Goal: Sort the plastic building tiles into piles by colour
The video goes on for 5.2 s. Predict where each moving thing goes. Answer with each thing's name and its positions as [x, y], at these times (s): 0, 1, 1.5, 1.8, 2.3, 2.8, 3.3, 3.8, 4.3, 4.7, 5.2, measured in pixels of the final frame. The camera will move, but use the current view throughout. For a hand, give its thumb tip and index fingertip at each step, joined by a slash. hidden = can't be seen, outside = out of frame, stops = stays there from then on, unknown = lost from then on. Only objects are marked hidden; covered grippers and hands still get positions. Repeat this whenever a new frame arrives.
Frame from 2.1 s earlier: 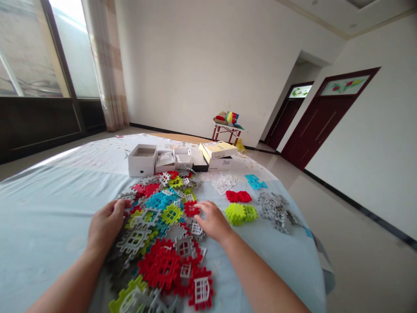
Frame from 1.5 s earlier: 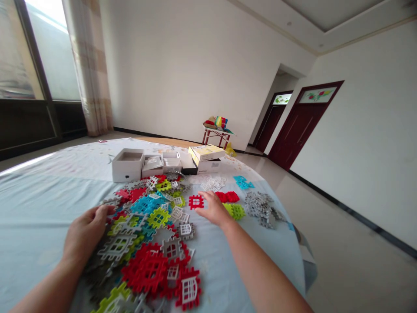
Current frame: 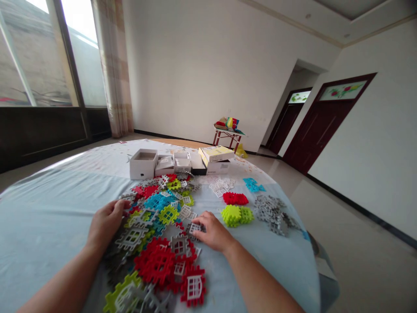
white lattice window piece: [195, 229] [200, 223] [210, 184] hidden hidden hidden hidden hidden hidden hidden hidden
white lattice window piece: [186, 212] [186, 212] [186, 212] [186, 212] [186, 212] [188, 212] [199, 204] [211, 187] stops
left hand: [127, 203]/[130, 206] [202, 227]/[198, 229] [215, 184]/[209, 189] [210, 182]/[206, 183] [192, 207]/[191, 204] [188, 215]/[190, 210] [204, 204]/[194, 210] [204, 186]/[200, 186] [189, 209]/[190, 207] [188, 215]/[194, 207] [196, 201]/[187, 209]
right hand: [194, 234]/[191, 225] [212, 224]/[206, 223] [212, 225]/[206, 224] [212, 226]/[205, 225] stops

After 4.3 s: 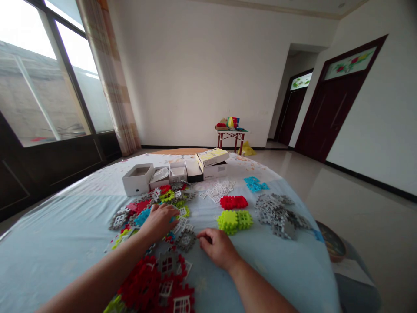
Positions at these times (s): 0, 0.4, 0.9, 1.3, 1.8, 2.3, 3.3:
white arched window piece: [182, 211] [182, 212] [180, 211] [188, 209] [203, 194] stops
lime green tile: [184, 213] [184, 213] [184, 213] [184, 213] [184, 213] [183, 211] [189, 202]
left hand: [179, 221]/[181, 218] [180, 227]/[187, 217] [181, 213]/[174, 223] [196, 207]/[190, 214] [198, 192]/[195, 195] [185, 219]/[187, 208] [190, 202]/[188, 197]

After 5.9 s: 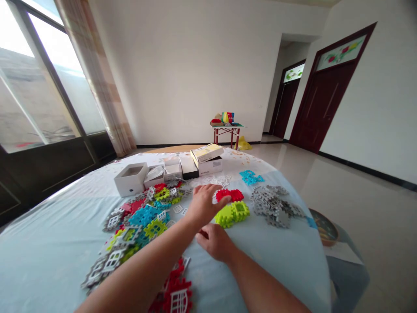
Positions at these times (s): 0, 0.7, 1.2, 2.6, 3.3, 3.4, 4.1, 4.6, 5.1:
red square tile: hidden hidden hidden [171, 232] [177, 228] [177, 228] [230, 187] [233, 195] [229, 196]
left hand: [226, 199]/[223, 189] [98, 221]/[109, 222] [102, 220]/[113, 223] [103, 220]/[113, 223] [106, 220]/[114, 222] stops
right hand: [200, 236]/[195, 238] outside/[153, 269] [158, 301]/[157, 256] [194, 230]/[180, 219] [183, 228]/[184, 217] [183, 229]/[186, 215] [229, 190]/[236, 183] [237, 187]/[242, 184] [236, 190]/[236, 192]

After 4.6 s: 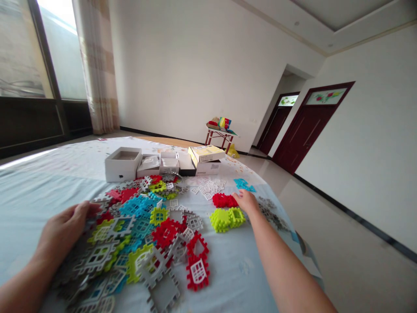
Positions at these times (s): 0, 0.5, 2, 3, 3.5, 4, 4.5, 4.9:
red frame tile: [167, 232] [167, 232] [171, 224] [233, 200] stops
white lattice window piece: hidden hidden hidden [170, 222] [170, 222] [174, 227] [183, 220] [179, 223]
right hand: [234, 194]/[238, 191] [233, 196]/[232, 198] [176, 223]/[176, 219] [243, 201]/[238, 196] [214, 203]/[209, 199] [170, 233]/[164, 225] [179, 222]/[176, 213] [171, 236]/[174, 215]

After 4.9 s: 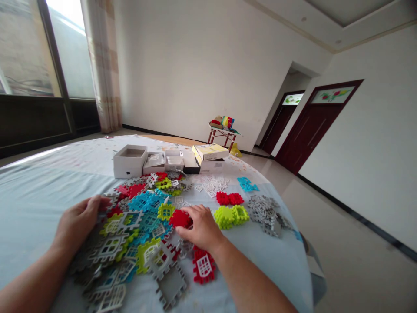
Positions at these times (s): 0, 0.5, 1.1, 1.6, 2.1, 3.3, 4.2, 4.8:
solid red tile: [180, 219] [224, 194] stops
white lattice window piece: [185, 219] [180, 223] [180, 223] [180, 221] [214, 183] hidden hidden hidden
left hand: [102, 199]/[108, 203] [102, 200]/[108, 204] [103, 200]/[109, 203] [103, 199]/[109, 204] [103, 199]/[110, 203] [158, 225]/[159, 223] unknown
right hand: [177, 230]/[180, 211] [223, 193]/[228, 193] [193, 217]/[189, 211] [179, 226]/[177, 224] [216, 184]/[213, 183] [206, 226]/[201, 226] [202, 231]/[195, 233] [202, 231]/[195, 233]

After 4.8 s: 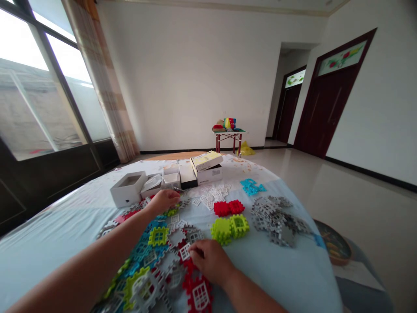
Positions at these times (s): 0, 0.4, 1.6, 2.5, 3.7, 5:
white lattice window piece: hidden hidden hidden [175, 205] [177, 210] [196, 201]
left hand: [181, 200]/[179, 200] [163, 219]/[166, 218] unknown

